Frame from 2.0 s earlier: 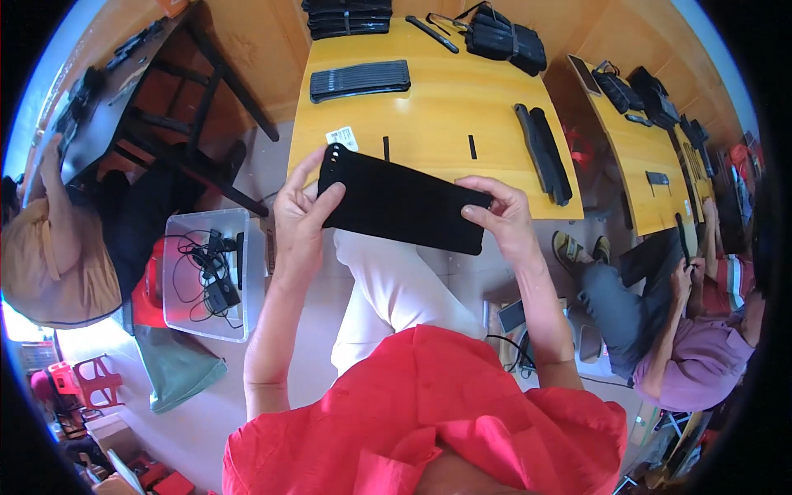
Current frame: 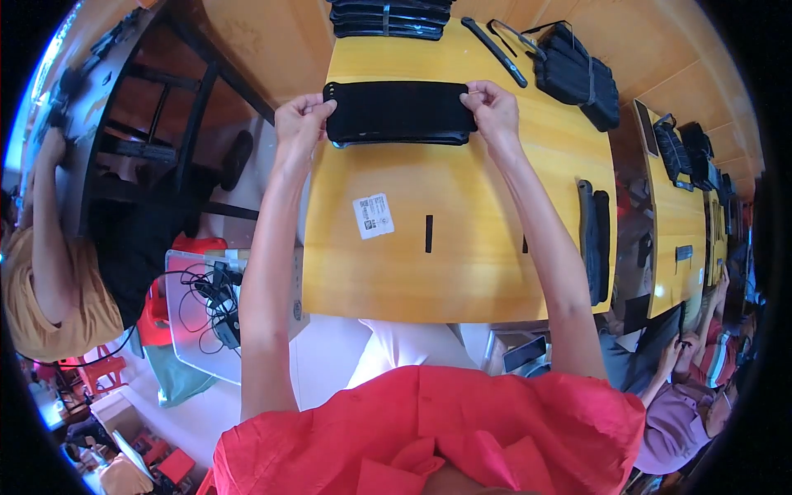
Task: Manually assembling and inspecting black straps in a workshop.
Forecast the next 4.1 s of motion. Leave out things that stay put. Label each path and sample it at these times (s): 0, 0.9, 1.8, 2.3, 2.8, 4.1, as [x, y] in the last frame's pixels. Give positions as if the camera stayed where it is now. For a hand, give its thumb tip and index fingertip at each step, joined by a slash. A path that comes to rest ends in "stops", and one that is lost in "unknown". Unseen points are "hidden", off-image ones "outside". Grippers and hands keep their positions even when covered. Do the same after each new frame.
large bundle of black straps: [590, 243] [590, 243] [590, 243] [579, 219] [556, 267] [510, 336]
narrow stack of black straps: [601, 245] [601, 245] [601, 245] [595, 228] [580, 271] [574, 371]
left hand: [335, 102]/[332, 102] [348, 92]/[340, 74] [376, 117]/[371, 75] [406, 266]/[409, 246] [580, 287]/[574, 271] [534, 322]/[529, 300]
right hand: [463, 96]/[466, 91] [446, 93]/[452, 74] [498, 153]/[517, 126] [591, 242]/[593, 240] [580, 306]/[580, 287] [596, 344]/[608, 319]

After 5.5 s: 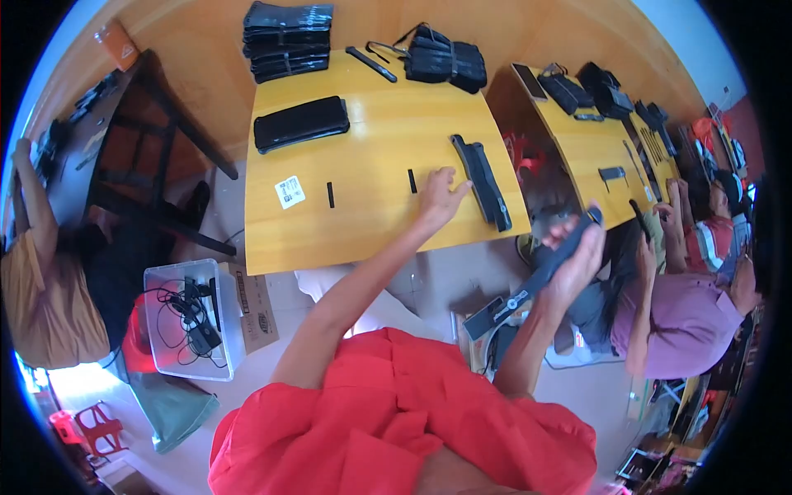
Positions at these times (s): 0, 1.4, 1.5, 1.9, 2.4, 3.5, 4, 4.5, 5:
narrow stack of black straps: [547, 270] [331, 185] [330, 185] [327, 185] [332, 184] [408, 255] [338, 277] [344, 260] [338, 258]
single black strap: hidden hidden hidden hidden hidden [462, 184] [465, 65] [437, 112] [435, 141]
left hand: [468, 187]/[455, 181] [386, 220]/[381, 212] [385, 220]/[381, 211] [388, 217]/[379, 210] [389, 220]/[382, 211] [399, 317]/[409, 299] [340, 337]/[352, 323] [346, 318]/[354, 303] [340, 314]/[350, 301]
right hand: [596, 225]/[589, 203] [407, 243]/[402, 233] [406, 243]/[401, 233] [406, 235]/[401, 228] [409, 229]/[407, 227] [484, 146]/[476, 144] [504, 56]/[502, 56] [462, 113]/[460, 106] [465, 179]/[456, 165]

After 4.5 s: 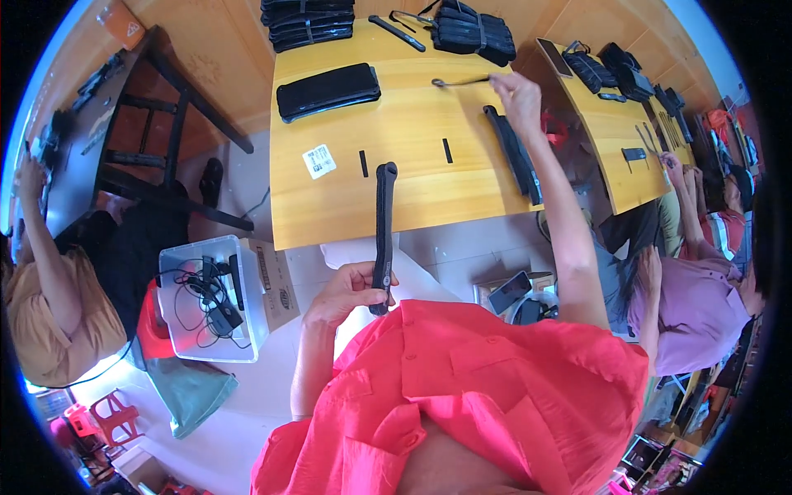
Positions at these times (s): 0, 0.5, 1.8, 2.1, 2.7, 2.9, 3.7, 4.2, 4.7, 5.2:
narrow stack of black straps: [384, 235] [375, 234] [364, 191] [356, 189] [342, 182] [337, 185] [342, 192] [362, 203] [442, 252] [360, 241]
single black strap: [465, 82] [465, 112] stops
single black strap: hidden hidden hidden hidden hidden hidden hidden hidden [493, 157] [509, 22]
left hand: [385, 296]/[391, 279] [379, 293]/[386, 278] [399, 219]/[400, 212] [404, 220]/[396, 211] [408, 217]/[392, 210] [406, 217]/[389, 210] [399, 221]/[388, 211] [394, 228]/[399, 228] [427, 316]/[433, 301] [373, 307]/[379, 291]
right hand: [492, 84]/[490, 77] [495, 151]/[486, 136] [423, 244]/[416, 235] [423, 241]/[418, 232] [422, 235]/[417, 225] [418, 233]/[413, 224] [417, 223]/[413, 220] [414, 243]/[404, 221] [512, 117]/[506, 116] [531, 12]/[530, 16]

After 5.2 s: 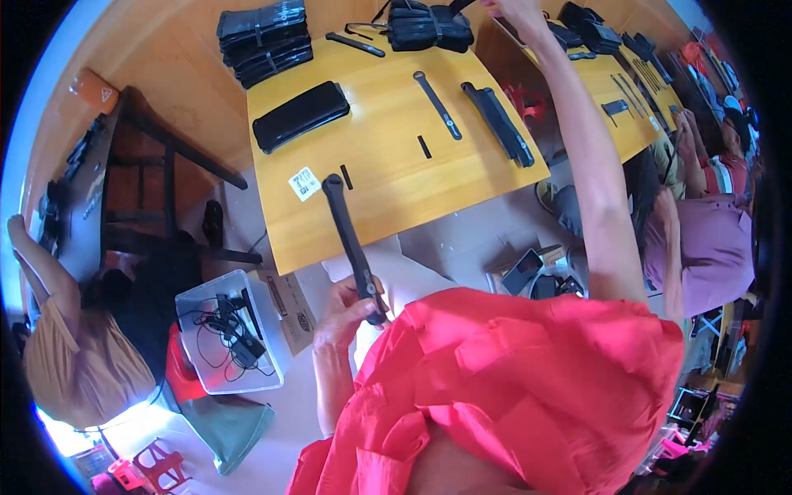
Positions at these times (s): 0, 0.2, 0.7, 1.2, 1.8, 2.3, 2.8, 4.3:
narrow stack of black straps: [353, 247] [361, 243] [368, 249] [374, 246] [373, 248] [357, 231] [344, 216] [352, 213]
single black strap: [455, 7] [428, 33] [417, 51] [413, 92] [421, 88] [419, 99] stops
left hand: [375, 308]/[380, 293] [377, 303]/[382, 288] [383, 305]/[389, 291] [389, 300]/[394, 288] [389, 301]/[393, 289] [372, 261]/[384, 256] [379, 233]/[384, 230] [393, 238]/[394, 233]
right hand: outside [469, 10]/[466, 9] [446, 48]/[439, 42] [435, 122]/[431, 119] [440, 120]/[437, 117] [442, 165]/[430, 156] [409, 253]/[400, 244] [410, 268]/[409, 246]

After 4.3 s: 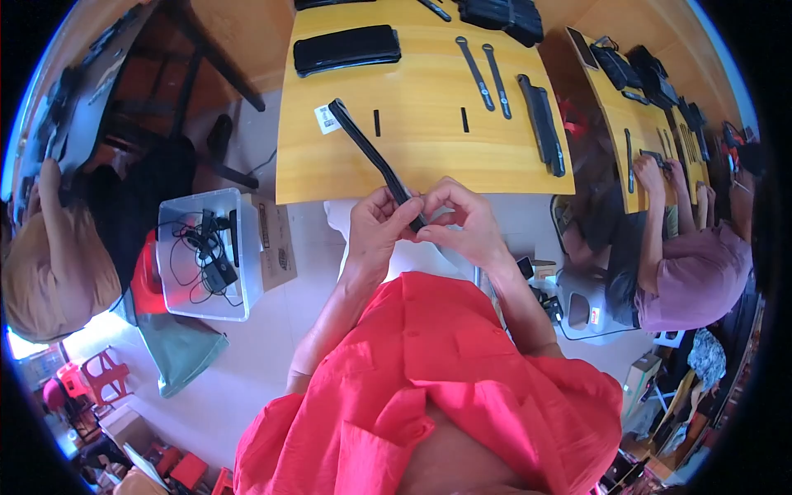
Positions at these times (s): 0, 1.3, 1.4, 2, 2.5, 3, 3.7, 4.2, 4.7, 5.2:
narrow stack of black straps: [377, 161] [393, 174] [425, 192] [420, 201] [441, 203] [400, 213] [407, 186] [400, 186] [401, 186] [401, 162]
single black strap: hidden [441, 208] [458, 180] [506, 101] [531, 107] [591, 96] [549, 147] [516, 160] [516, 154] [500, 162]
left hand: [413, 200]/[414, 195] [426, 222]/[425, 212] [432, 242]/[435, 240] [390, 263]/[397, 276] [400, 254]/[412, 270] [369, 266]/[376, 286] [379, 234]/[390, 253] [375, 232]/[387, 250] [378, 230]/[391, 248] [388, 206]/[414, 216]
right hand: [422, 236]/[427, 212] [445, 189]/[448, 191] [472, 151]/[474, 155] [569, 56]/[564, 59] [580, 49]/[569, 49] [636, 57]/[635, 56] [576, 124]/[575, 109] [486, 204]/[478, 186] [483, 203]/[477, 187] [472, 206]/[472, 197]

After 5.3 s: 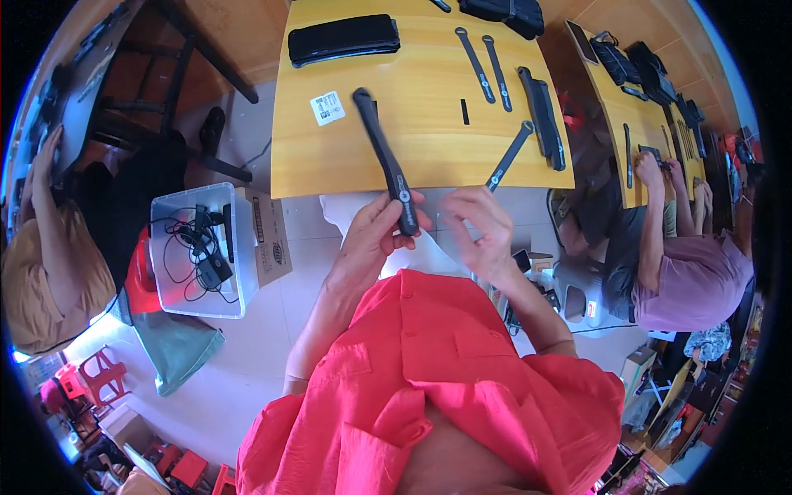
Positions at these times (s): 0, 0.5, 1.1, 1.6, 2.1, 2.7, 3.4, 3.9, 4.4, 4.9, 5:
narrow stack of black straps: [386, 158] [367, 153] [360, 152] [351, 148] [340, 143] [376, 150] [387, 163] [360, 158] [389, 154] [340, 230] [280, 251]
single black strap: hidden hidden hidden hidden hidden [427, 192] [423, 214] [432, 202] [439, 191] [446, 181] [489, 136]
left hand: [395, 197]/[417, 199] [411, 199]/[413, 188] [416, 199]/[413, 187] [419, 202]/[409, 190] [417, 197]/[405, 187] [424, 206]/[425, 199] [411, 230]/[419, 223] [392, 216]/[403, 206] [387, 206]/[401, 215] [286, 266]/[294, 282] [225, 278]/[240, 292]
right hand: [449, 216]/[449, 204] [436, 222]/[434, 213] [439, 216]/[433, 205] [441, 217]/[433, 207] [434, 208]/[426, 199] [438, 178]/[433, 175] [440, 191]/[437, 185] [415, 237]/[424, 227] [396, 223]/[403, 219] [506, 157]/[517, 170] [557, 123]/[565, 147]

